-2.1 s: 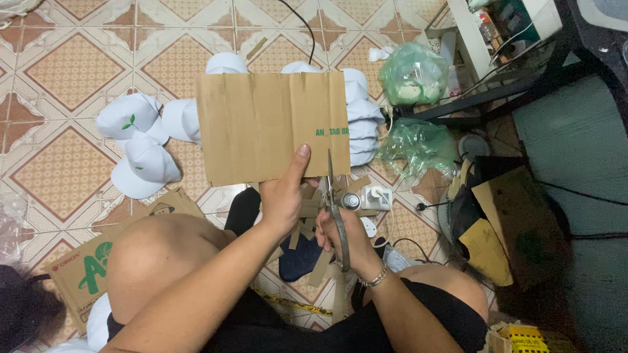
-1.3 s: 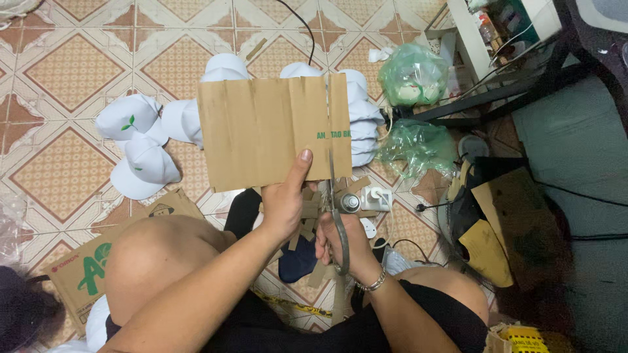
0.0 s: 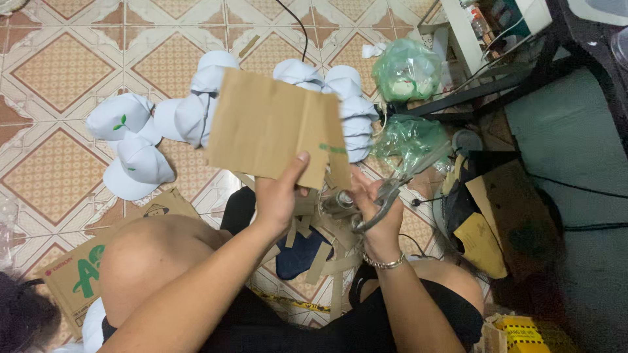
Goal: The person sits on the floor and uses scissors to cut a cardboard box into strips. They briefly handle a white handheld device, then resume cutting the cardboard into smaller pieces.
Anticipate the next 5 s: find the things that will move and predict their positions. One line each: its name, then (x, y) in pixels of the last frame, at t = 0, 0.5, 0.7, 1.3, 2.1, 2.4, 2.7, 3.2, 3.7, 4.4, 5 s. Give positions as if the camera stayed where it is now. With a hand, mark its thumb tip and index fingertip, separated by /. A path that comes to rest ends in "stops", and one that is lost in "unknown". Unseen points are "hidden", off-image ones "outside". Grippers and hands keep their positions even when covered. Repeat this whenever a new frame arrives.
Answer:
brown cardboard sheet: (277, 129) (245, 118) (296, 137) (273, 116) (286, 133) (285, 133) (280, 134) (293, 136) (285, 124) (302, 133) (263, 108)
metal scissors: (392, 185) (371, 199) (386, 189) (372, 188) (332, 200) (331, 199) (329, 198) (338, 195) (338, 191) (329, 200) (323, 211)
cardboard strip with green print: (337, 145) (340, 189) hidden hidden hidden hidden hidden hidden hidden hidden hidden
left hand: (301, 156)/(299, 155) (273, 137)/(272, 135) (323, 166)/(320, 162) (304, 151)/(305, 147) (317, 162)/(314, 164) (317, 163)/(316, 167) (316, 163)/(314, 165) (315, 165)/(319, 167) (292, 143)/(286, 143) (300, 158)/(297, 163) (269, 126)/(261, 119)
right hand: (358, 186)/(367, 196) (344, 200)/(352, 212) (348, 193)/(366, 205) (360, 191)/(345, 210) (326, 204)/(319, 227) (327, 203)/(318, 232) (322, 203)/(319, 235) (327, 196)/(326, 229) (326, 201)/(340, 229) (314, 201)/(321, 235) (325, 210)/(317, 243)

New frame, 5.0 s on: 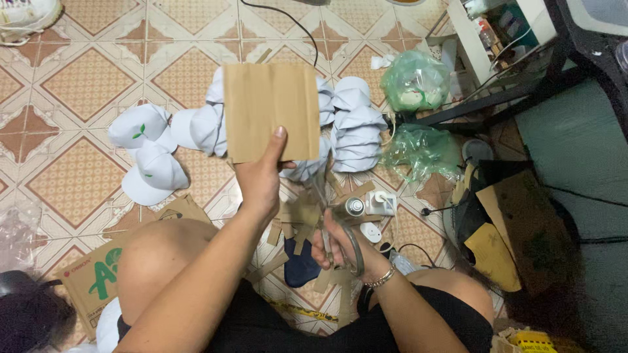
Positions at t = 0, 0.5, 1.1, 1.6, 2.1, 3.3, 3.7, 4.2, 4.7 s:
brown cardboard sheet: (272, 112) (271, 122) (297, 138) (294, 138) (301, 144) (263, 107) (306, 134) (303, 135) (313, 141)
metal scissors: (329, 214) (326, 211) (333, 205) (332, 203) (339, 201) (328, 215) (330, 202) (332, 199) (339, 199)
left hand: (277, 130)/(269, 122) (282, 137)/(278, 135) (308, 157)/(308, 162) (309, 157)/(308, 163) (314, 164)/(313, 164) (253, 124)/(254, 121) (296, 148)/(296, 150) (300, 152)/(299, 145) (310, 159)/(309, 149)
right hand: (331, 213)/(323, 246) (321, 213)/(318, 240) (327, 206)/(324, 235) (326, 209)/(326, 244) (330, 205)/(332, 240) (323, 225)/(339, 256) (324, 208)/(327, 236) (327, 209)/(334, 242) (334, 205)/(338, 239)

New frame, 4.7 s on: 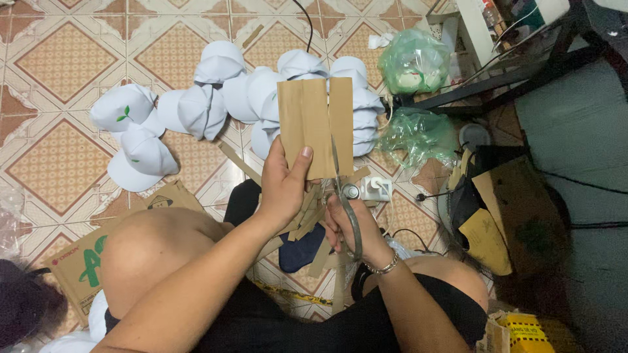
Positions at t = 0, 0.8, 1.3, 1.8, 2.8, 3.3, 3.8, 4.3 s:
brown cardboard sheet: (312, 128) (277, 110) (332, 152) (334, 159) (291, 107) (318, 124) (316, 122) (302, 129)
metal scissors: (339, 188) (333, 191) (380, 177) (390, 174) (328, 205) (328, 196) (327, 192) (327, 191)
plain cardboard strip: hidden (305, 100) (365, 159) (360, 173) hidden hidden hidden hidden
left hand: (308, 147)/(308, 137) (280, 129)/(273, 124) (318, 157)/(322, 155) (320, 160)/(328, 161) (286, 128)/(286, 129) (311, 148)/(308, 152) (311, 149)/(308, 152) (307, 148)/(303, 150)
right hand: (334, 195)/(337, 230) (327, 195)/(333, 230) (349, 181)/(349, 177) (355, 178)/(356, 177) (326, 209)/(329, 228) (328, 204)/(328, 224) (327, 203)/(330, 234) (323, 205)/(333, 237)

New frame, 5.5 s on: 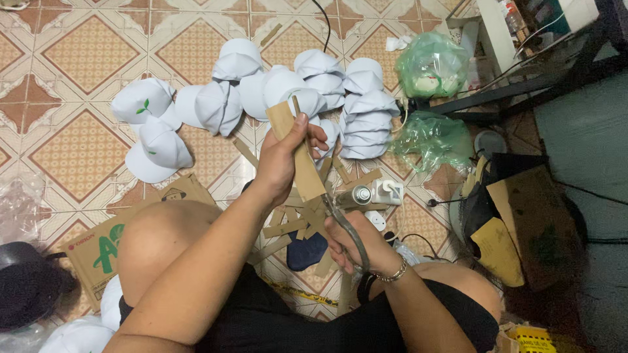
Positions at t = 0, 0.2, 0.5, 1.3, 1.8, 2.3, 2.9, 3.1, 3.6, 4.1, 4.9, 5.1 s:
brown cardboard sheet: (296, 152) (289, 154) (218, 121) hidden hidden hidden hidden hidden hidden hidden hidden hidden
metal scissors: (329, 203) (331, 211) (358, 225) (363, 264) (318, 253) (328, 245) stops
white oval steamer water tank: (375, 221) (375, 221) (375, 221) (375, 221) (375, 221) (375, 221) (372, 220) (400, 218) outside (537, 221) (332, 158) (334, 156)
left hand: (301, 114)/(316, 132) (287, 111)/(293, 119) (195, 85)/(203, 91) (335, 201)/(323, 175) (374, 154)/(379, 146) (358, 155)/(361, 150) (370, 164)/(374, 161) (398, 171)/(404, 165) (447, 182)/(452, 177) (415, 182)/(477, 180) (301, 124)/(351, 129) (305, 118)/(348, 136)
right hand: (327, 218)/(341, 252) (320, 223)/(340, 246) (346, 240)/(362, 253) (364, 271)/(378, 265) (332, 264)/(329, 255) (375, 229)/(380, 219) (372, 215)/(368, 218) (414, 215)/(398, 210) outside/(626, 197) (514, 254)/(562, 192) (408, 172)/(421, 164) (382, 186)/(395, 185)

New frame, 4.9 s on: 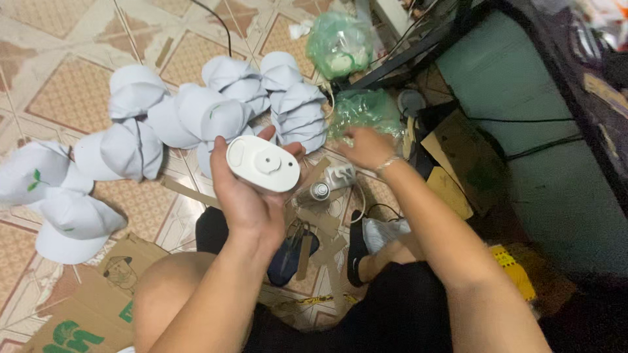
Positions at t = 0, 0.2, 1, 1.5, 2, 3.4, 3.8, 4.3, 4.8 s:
white oval steamer water tank: (263, 165) (263, 163) (275, 141) (307, 145) (300, 146) (320, 157) (319, 157) (321, 167) (310, 170)
white handheld steamer body: (339, 176) (340, 169) (341, 132) (400, 129) (431, 126) (389, 128) (393, 127) (373, 134) (364, 143)
left hand: (220, 143)/(272, 131) (221, 134)/(270, 139) (243, 126)/(265, 119) (286, 123)/(304, 123) (275, 119)/(302, 125) (307, 132)/(319, 136) (304, 132)/(316, 138) (309, 134)/(326, 147) (306, 135)/(335, 167)
right hand: (339, 149)/(348, 137) (322, 167)/(334, 162) (351, 154)/(347, 145) (424, 180)/(393, 166) (459, 195)/(414, 168) (361, 185)/(383, 160) (368, 176)/(375, 154) (355, 182)/(378, 150) (350, 186)/(368, 160)

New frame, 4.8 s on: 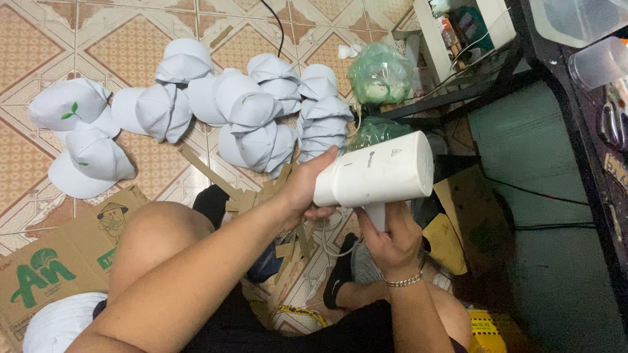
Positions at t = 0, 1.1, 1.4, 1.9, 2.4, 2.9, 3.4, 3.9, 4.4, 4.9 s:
white oval steamer water tank: (328, 182) (331, 182) (360, 169) (348, 183) (351, 187) (352, 189) (351, 194) (351, 199) (347, 205) (347, 208)
white handheld steamer body: (383, 174) (373, 174) (354, 218) (346, 225) (347, 227) (348, 225) (346, 225) (345, 226) (342, 166) (344, 163)
left hand: (333, 149)/(351, 186) (350, 201)/(355, 170) (365, 196)/(351, 117) (360, 205)/(362, 159) (359, 205)/(365, 163) (362, 206)/(367, 164) (359, 204)/(370, 168) (361, 206)/(370, 173) (358, 210)/(367, 179) (358, 208)/(371, 181)
right hand: (360, 208)/(384, 187) (334, 226)/(352, 192) (352, 214)/(341, 211) (346, 220)/(333, 221) (345, 222)/(333, 229) (335, 230)/(331, 227) (323, 231)/(329, 216) (322, 230)/(327, 217) (328, 229)/(330, 210) (326, 230)/(328, 210)

